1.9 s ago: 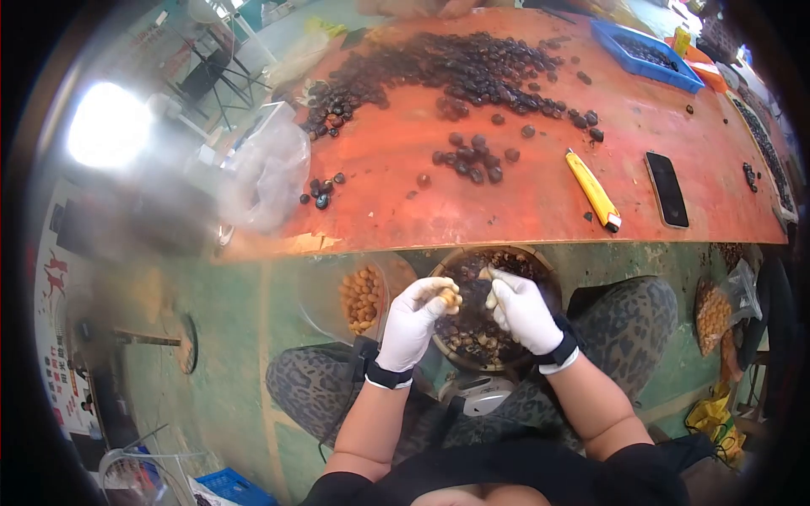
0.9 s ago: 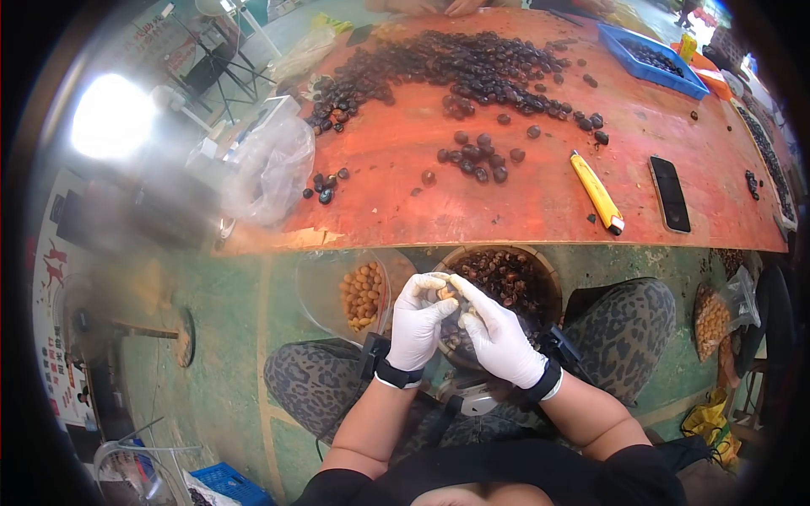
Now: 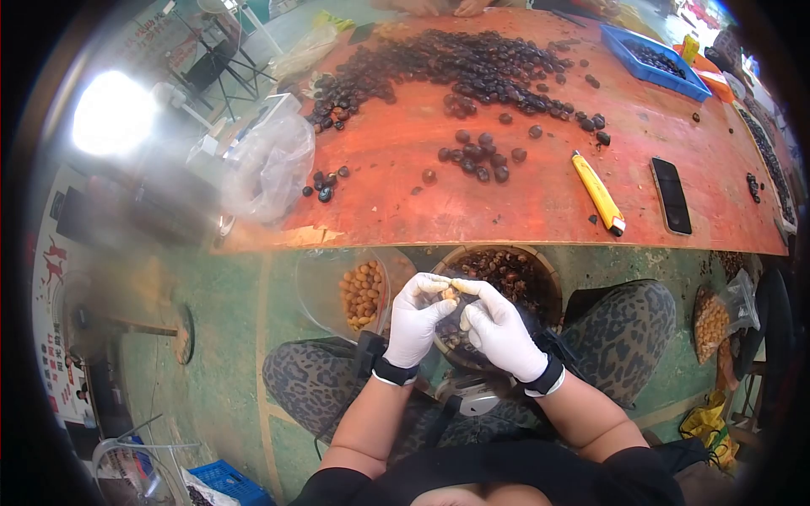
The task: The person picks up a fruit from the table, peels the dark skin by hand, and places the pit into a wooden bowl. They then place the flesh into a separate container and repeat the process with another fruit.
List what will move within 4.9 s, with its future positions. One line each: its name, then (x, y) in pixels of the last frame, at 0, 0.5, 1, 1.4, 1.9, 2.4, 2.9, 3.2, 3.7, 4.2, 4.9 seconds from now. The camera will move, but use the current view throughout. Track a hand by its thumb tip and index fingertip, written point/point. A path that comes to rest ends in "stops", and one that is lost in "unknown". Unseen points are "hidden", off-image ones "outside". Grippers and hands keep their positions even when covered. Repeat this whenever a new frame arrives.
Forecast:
small dark-skinned fruit with orange flesh: (429, 176) (429, 176) (429, 176) (429, 176) (429, 176) (429, 176) (429, 176) (429, 176) (429, 176) (429, 176) (444, 257)
left hand: (455, 304)/(444, 289) (438, 298)/(444, 289) (443, 299)/(446, 278) (458, 305)/(455, 274) (453, 314)/(455, 289) (423, 284)/(434, 277) (435, 292)/(433, 277) (443, 300)/(434, 281) (452, 300)/(442, 275) (353, 265)/(345, 244) (436, 263)/(439, 241)
right hand: (469, 311)/(455, 285) (506, 277)/(494, 260) (470, 317)/(462, 278) (467, 317)/(463, 282) (477, 316)/(462, 285) (474, 316)/(451, 293) (472, 318)/(469, 279) (464, 327)/(464, 281) (472, 307)/(468, 274) (484, 297)/(486, 263) (485, 307)/(480, 278)

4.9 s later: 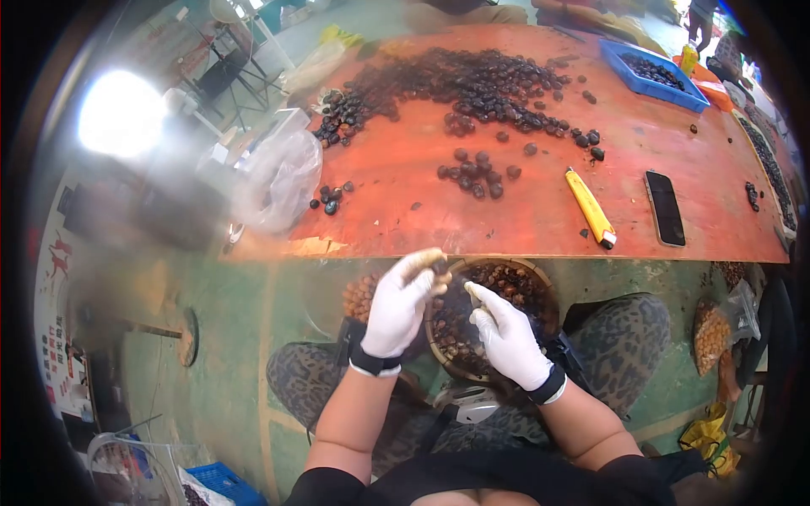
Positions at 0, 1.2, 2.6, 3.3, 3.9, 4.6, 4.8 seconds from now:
small dark-skinned fruit with orange flesh: (438, 268) (443, 299) (438, 303) stops
small wooden-handled peeling knife: hidden (462, 314) (469, 345) (457, 321) hidden hidden hidden
left hand: (430, 273)/(433, 254) (447, 311)/(443, 283) (442, 313)/(436, 291) (443, 315)/(435, 294) (443, 312)/(438, 298) (438, 314)/(432, 293) (441, 316)/(432, 296)
right hand: (476, 316)/(472, 289) (463, 329)/(457, 293) (465, 316)/(453, 291) (456, 331)/(452, 296) (457, 319)/(451, 296) (454, 335)/(446, 297) (457, 334)/(450, 298)

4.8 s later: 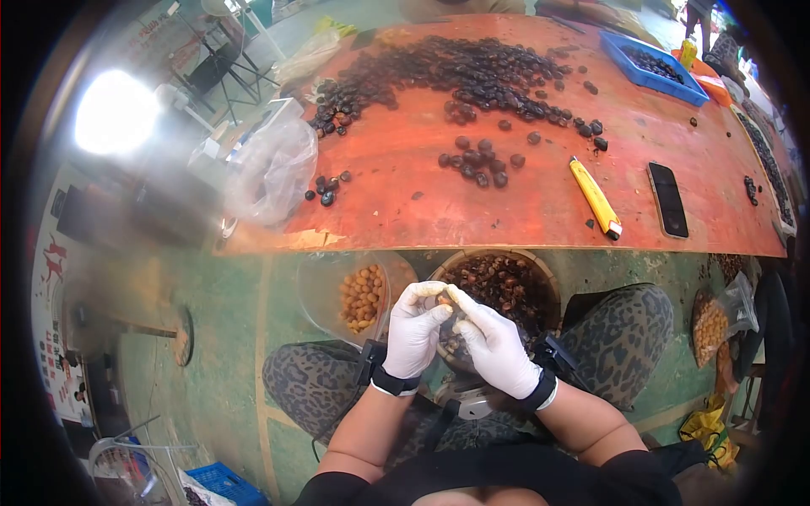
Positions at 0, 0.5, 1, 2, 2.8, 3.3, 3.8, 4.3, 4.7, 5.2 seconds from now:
small dark-skinned fruit with orange flesh: (443, 300) (442, 301) (462, 336) (451, 306) (457, 311) (457, 317) (452, 305) (445, 301) (435, 301) (431, 307)
small wooden-handled peeling knife: hidden hidden hidden hidden hidden (484, 320) (497, 293) hidden hidden hidden
left hand: (447, 310)/(437, 289) (445, 311)/(433, 291) (459, 341)/(466, 326) (458, 320)/(447, 300) (460, 318)/(455, 301) (454, 324)/(449, 309) (445, 306)/(452, 291) (454, 309)/(450, 291) (454, 305)/(447, 296) (454, 319)/(452, 312)
right hand: (463, 328)/(456, 291) (463, 329)/(453, 290) (502, 273)/(493, 251) (485, 300)/(480, 264) (484, 298)/(481, 265) (465, 327)/(468, 312) (480, 296)/(480, 276) (462, 327)/(455, 292) (462, 319)/(448, 294) (456, 326)/(446, 312)

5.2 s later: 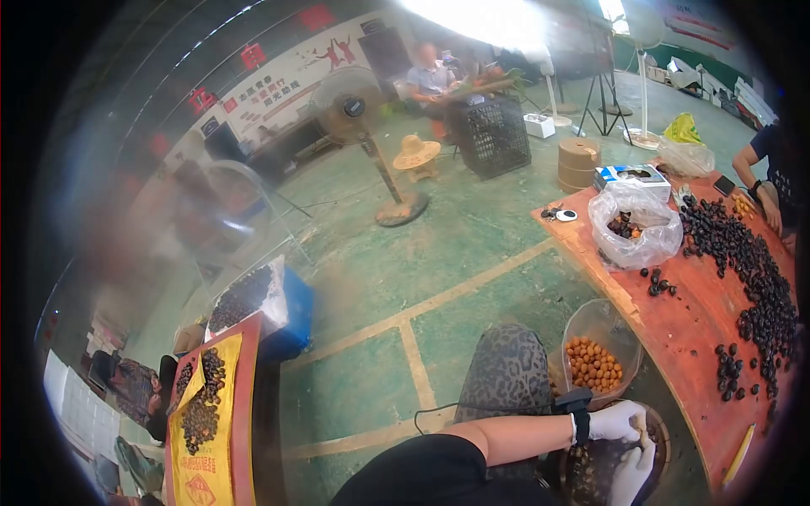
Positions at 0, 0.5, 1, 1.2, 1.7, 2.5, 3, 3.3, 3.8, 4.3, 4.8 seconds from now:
small dark-skinned fruit with orange flesh: (638, 423) (643, 421) (653, 430) (653, 432) (652, 428) (651, 432) (654, 427) (655, 426) (650, 428) hidden hidden
left hand: (634, 443)/(638, 437) (642, 438)/(648, 426) (648, 438)/(658, 425) (645, 439)/(658, 426) (645, 436)/(655, 424) (645, 439)/(656, 427) (654, 427)/(663, 420) (653, 424)/(661, 420) (647, 430)/(656, 429) (660, 355)/(668, 344) (710, 353)/(720, 343)
right hand: (639, 448)/(642, 435) (640, 447)/(657, 419) (648, 454)/(665, 430) (649, 453)/(663, 431) (647, 455)/(667, 431) (655, 451)/(667, 432) (660, 453)/(679, 433) (650, 453)/(671, 429) (658, 451)/(676, 434) (662, 453)/(678, 436) (666, 457)/(683, 439)

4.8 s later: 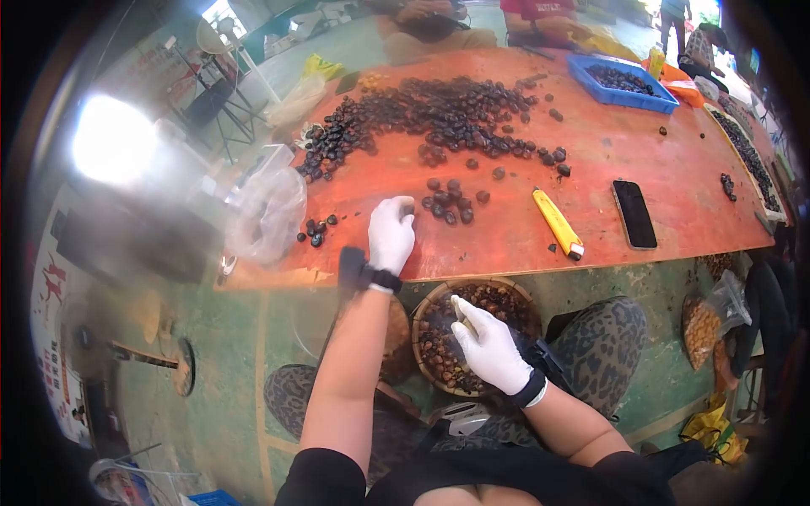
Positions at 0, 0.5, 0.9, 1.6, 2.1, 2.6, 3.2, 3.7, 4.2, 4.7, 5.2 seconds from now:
small dark-skinned fruit with orange flesh: (408, 209) (420, 316) (419, 319) (420, 322) (423, 352) (421, 323) (417, 324) (418, 325) (417, 325) (432, 357) (417, 320)
small wooden-handled peeling knife: (463, 319) (444, 329) (438, 335) hidden hidden hidden hidden hidden hidden hidden hidden
left hand: (408, 217)/(408, 201) (419, 325)/(416, 304) (420, 328)/(416, 308) (425, 330)/(425, 312) (425, 361)/(432, 350) (429, 334)/(417, 315) (428, 336)/(412, 321) (426, 334)/(417, 320) (423, 332)/(417, 316) (428, 366)/(439, 353) (420, 331)/(412, 311)
right hand: (458, 328)/(456, 299) (445, 342)/(439, 308) (440, 348)/(431, 313) (444, 344)/(430, 315) (449, 337)/(437, 307) (442, 348)/(435, 317) (440, 346)/(428, 315) (441, 344)/(428, 316) (438, 344)/(425, 317) (456, 319)/(444, 294) (439, 350)/(432, 310)

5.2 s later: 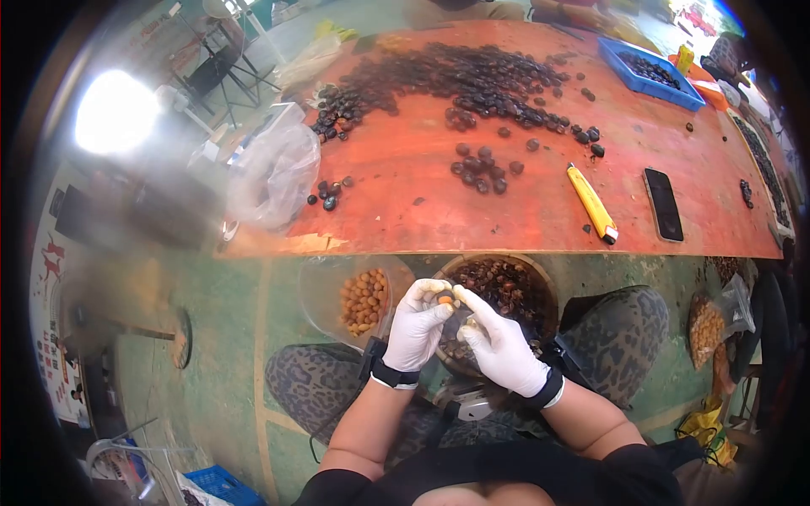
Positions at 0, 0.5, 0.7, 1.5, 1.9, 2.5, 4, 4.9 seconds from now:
small wooden-handled peeling knife: hidden hidden hidden hidden hidden (477, 323) (498, 283) (500, 277)
left hand: (447, 309)/(439, 287) (454, 312)/(442, 292) (450, 311)/(445, 293) (447, 307)/(445, 289) (452, 311)/(446, 292) (450, 304)/(455, 287) (471, 178)/(460, 169) (447, 214)/(453, 201)
right hand: (468, 332)/(464, 287) (469, 321)/(460, 287) (468, 322)/(457, 293) (468, 328)/(456, 290) (466, 323)/(457, 292) (473, 308)/(463, 294) (506, 303)/(498, 264) (507, 294)/(499, 259)

